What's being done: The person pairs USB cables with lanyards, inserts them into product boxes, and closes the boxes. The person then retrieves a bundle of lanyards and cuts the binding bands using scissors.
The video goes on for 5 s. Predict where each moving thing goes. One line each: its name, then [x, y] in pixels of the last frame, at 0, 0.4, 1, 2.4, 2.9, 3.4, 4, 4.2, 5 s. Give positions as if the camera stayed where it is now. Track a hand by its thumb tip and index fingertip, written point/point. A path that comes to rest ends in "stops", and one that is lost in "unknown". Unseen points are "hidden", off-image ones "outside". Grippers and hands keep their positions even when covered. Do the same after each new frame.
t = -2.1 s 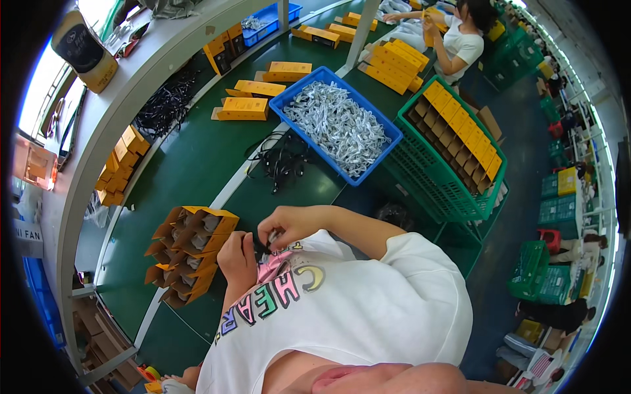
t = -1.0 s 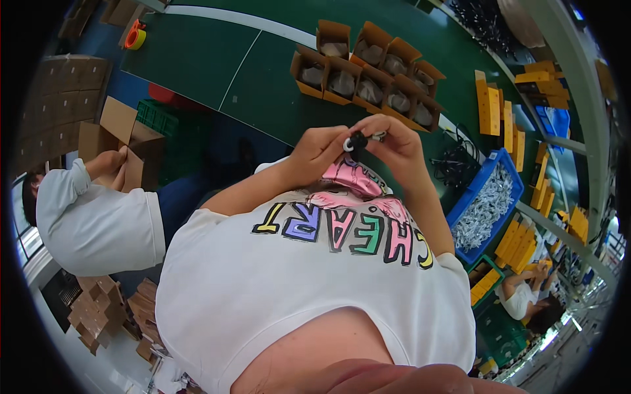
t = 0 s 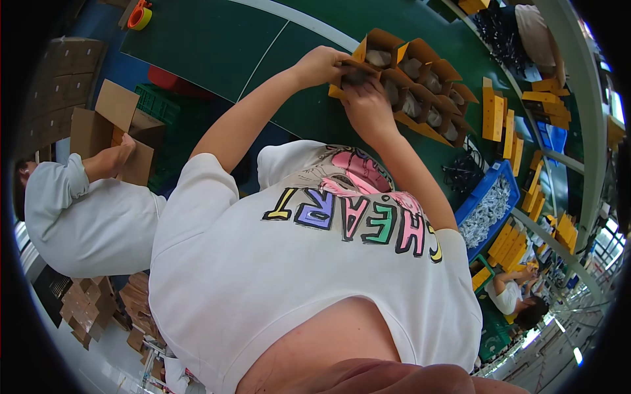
yellow product box: [353, 81] [339, 91] [340, 98] [305, 59] [305, 59] [305, 59] [305, 59] [305, 59] hidden
black lanyard: hidden hidden hidden [471, 157] [551, 200] [489, 197] [481, 210] [485, 201] [454, 184]
white USB cable: hidden hidden hidden hidden hidden hidden [471, 220] [492, 207] [451, 174]
left hand: [348, 73]/[354, 67] [339, 85]/[340, 74] [336, 113]/[344, 84] [359, 114]/[365, 88] [533, 222]/[549, 199] [490, 203]/[489, 197] [484, 207]/[477, 209] [485, 203]/[487, 196] [442, 197]/[436, 190]
right hand: [351, 101]/[350, 92] [351, 114]/[352, 98] [355, 112]/[360, 95] [473, 155]/[474, 153] [564, 221]/[563, 214] [479, 205]/[478, 208] [476, 213]/[472, 215] [490, 218]/[490, 214] [458, 193]/[462, 188]

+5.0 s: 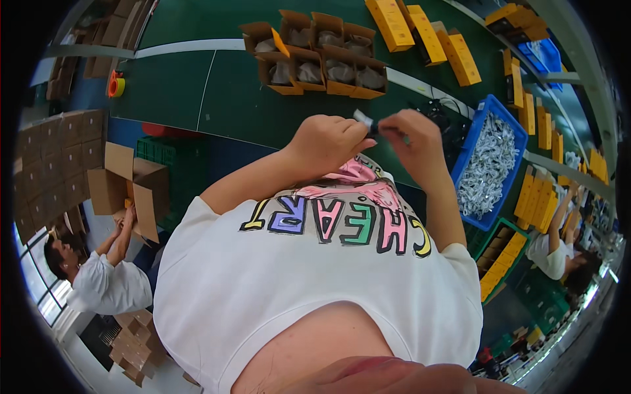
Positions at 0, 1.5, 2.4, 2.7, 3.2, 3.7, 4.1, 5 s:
yellow product box: [280, 75] [293, 75] [283, 98] [286, 94] [272, 94] [236, 77] stops
black lanyard: [374, 128] [289, 78] hidden hidden hidden hidden hidden hidden
black lanyard: hidden hidden hidden hidden hidden [434, 102] [490, 83] [525, 172]
left hand: [366, 149]/[354, 143] [282, 73]/[290, 61] [266, 104]/[272, 91] [281, 108]/[275, 84] [263, 96]/[251, 73] [255, 87]/[246, 69] [313, 75]/[316, 49] [506, 198]/[520, 178]
right hand: [386, 138]/[385, 129] [298, 95]/[294, 91] [299, 108]/[293, 92] [299, 110]/[293, 88] [341, 116]/[334, 105] [431, 85]/[438, 86] [536, 97]/[529, 91] [534, 183]/[539, 160]

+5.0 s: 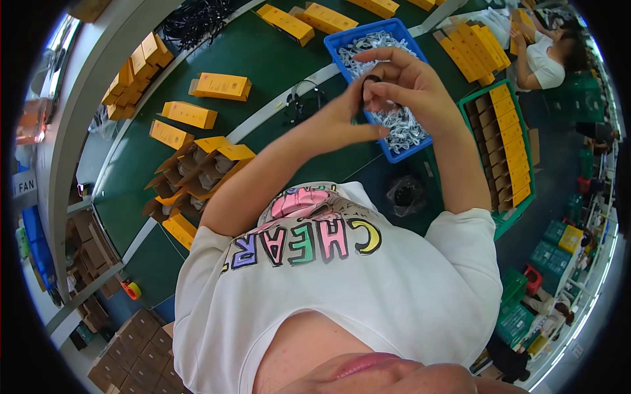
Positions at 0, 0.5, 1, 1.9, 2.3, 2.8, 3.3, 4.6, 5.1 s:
yellow product box: [194, 206] [194, 206] [194, 206] [194, 206] [194, 206] [194, 206] [203, 193] [209, 212] [209, 209]
black lanyard: [368, 87] [272, 150] [289, 163] [269, 207] [252, 191] [235, 232] [200, 211] hidden hidden
white USB cable: hidden hidden [385, 82] [280, 196] [239, 194] [230, 239] [202, 202] hidden hidden
left hand: [383, 129]/[383, 89] [285, 137]/[272, 149] [276, 156]/[283, 161] [261, 205]/[253, 209] [260, 220]/[253, 221] [232, 231]/[233, 228] [205, 197]/[193, 184] [215, 218]/[204, 208] [222, 218]/[203, 207]
right hand: [380, 88]/[364, 58] [371, 82]/[377, 85] [379, 81]/[384, 84] [275, 193]/[271, 194] [259, 205]/[255, 199] [237, 233]/[227, 229] [206, 206]/[196, 204] [228, 204]/[210, 200] [238, 208]/[212, 209]

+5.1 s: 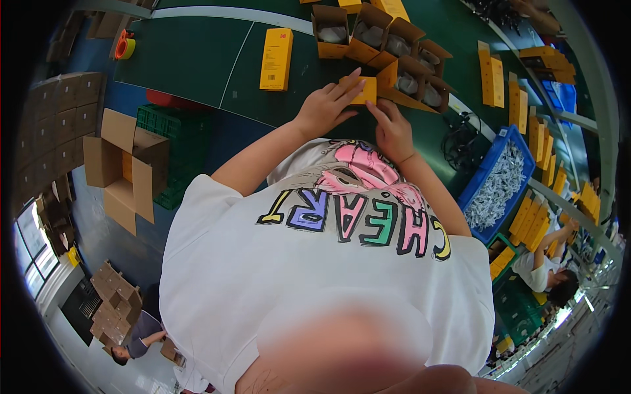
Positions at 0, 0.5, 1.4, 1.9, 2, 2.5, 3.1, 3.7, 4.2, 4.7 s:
yellow product box: [362, 91] [303, 80] [257, 60] stops
black lanyard: hidden hidden [483, 125] [556, 197] [569, 200] [532, 166] [472, 182] [476, 180] [464, 177] [456, 132]
white USB cable: hidden hidden hidden hidden hidden hidden hidden [490, 190] [489, 195] [461, 150]
left hand: [351, 108]/[363, 83] [311, 98]/[285, 68] [321, 97]/[325, 74] [551, 203]/[567, 179] [555, 219]/[559, 203] [537, 167]/[528, 164] [479, 185]/[466, 184] [473, 181]/[474, 179] [461, 176]/[464, 174] [463, 133]/[471, 118]
right hand: [377, 122]/[372, 97] [339, 117]/[346, 98] [493, 118]/[490, 116] [587, 195]/[586, 180] [597, 221]/[599, 208] [525, 190]/[526, 183] [497, 186]/[499, 187] [492, 187]/[493, 187] [492, 189]/[492, 193] [471, 168]/[474, 154]

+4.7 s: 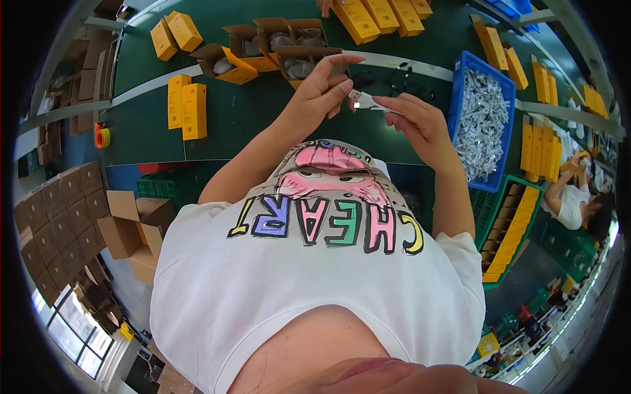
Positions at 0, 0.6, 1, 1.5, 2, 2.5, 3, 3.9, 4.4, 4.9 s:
yellow product box: [224, 65] [224, 65] [224, 65] [224, 65] [230, 64] [226, 85] [228, 88] [227, 87] [230, 88] [212, 88]
black lanyard: [347, 87] [326, 117] [306, 110] [249, 73] [229, 64] hidden hidden hidden hidden hidden
white USB cable: [366, 101] [316, 129] [295, 107] [229, 83] [220, 71] hidden hidden hidden hidden hidden
left hand: [351, 83]/[361, 63] [320, 115]/[304, 122] [299, 126]/[293, 125] [216, 74]/[203, 64] [227, 60]/[234, 49] [216, 80]/[225, 67] [223, 93]/[219, 79] [231, 101]/[223, 79] [232, 104]/[228, 82] [242, 107]/[204, 93]
right hand: [393, 115]/[387, 98] [351, 115]/[346, 109] [321, 127]/[313, 124] [249, 76]/[245, 68] [234, 64]/[229, 62] [244, 92]/[235, 73] [250, 96]/[235, 89] [259, 99]/[239, 82] [261, 101]/[242, 80] [220, 92]/[218, 66]

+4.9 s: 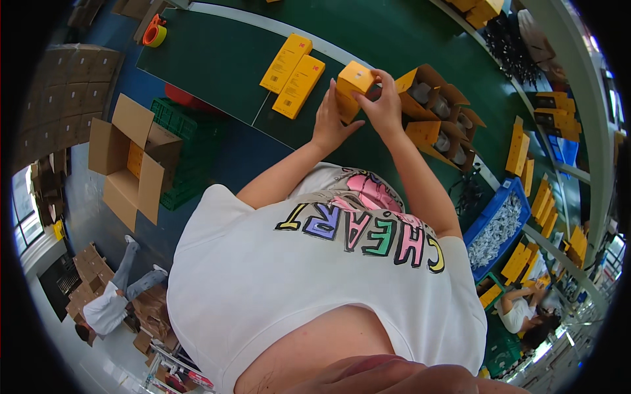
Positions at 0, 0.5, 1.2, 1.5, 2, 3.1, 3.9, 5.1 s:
yellow product box: [299, 87] [252, 61] [256, 54] stops
yellow product box: [352, 89] [283, 64] stops
yellow product box: outside outside outside outside [375, 9] [342, 82] [385, 98] [502, 205]
yellow product box: [309, 7] [309, 7] [309, 7] [309, 7] [309, 7] [377, 94] [423, 130] [423, 130]
black lanyard: hidden hidden hidden hidden hidden hidden [450, 195] [535, 275]
left hand: [359, 123]/[336, 83] [290, 43]/[268, 22] outside outside [353, 22]/outside [344, 103]/[336, 67] [388, 126]/[392, 109] [521, 271]/[518, 261]
right hand: [357, 98]/[372, 74] [351, 137]/[351, 128] [364, 146]/[365, 140] [366, 145]/[368, 138] [362, 93]/[376, 82] [355, 109]/[376, 93] [447, 196]/[453, 195] [561, 294]/[563, 283]

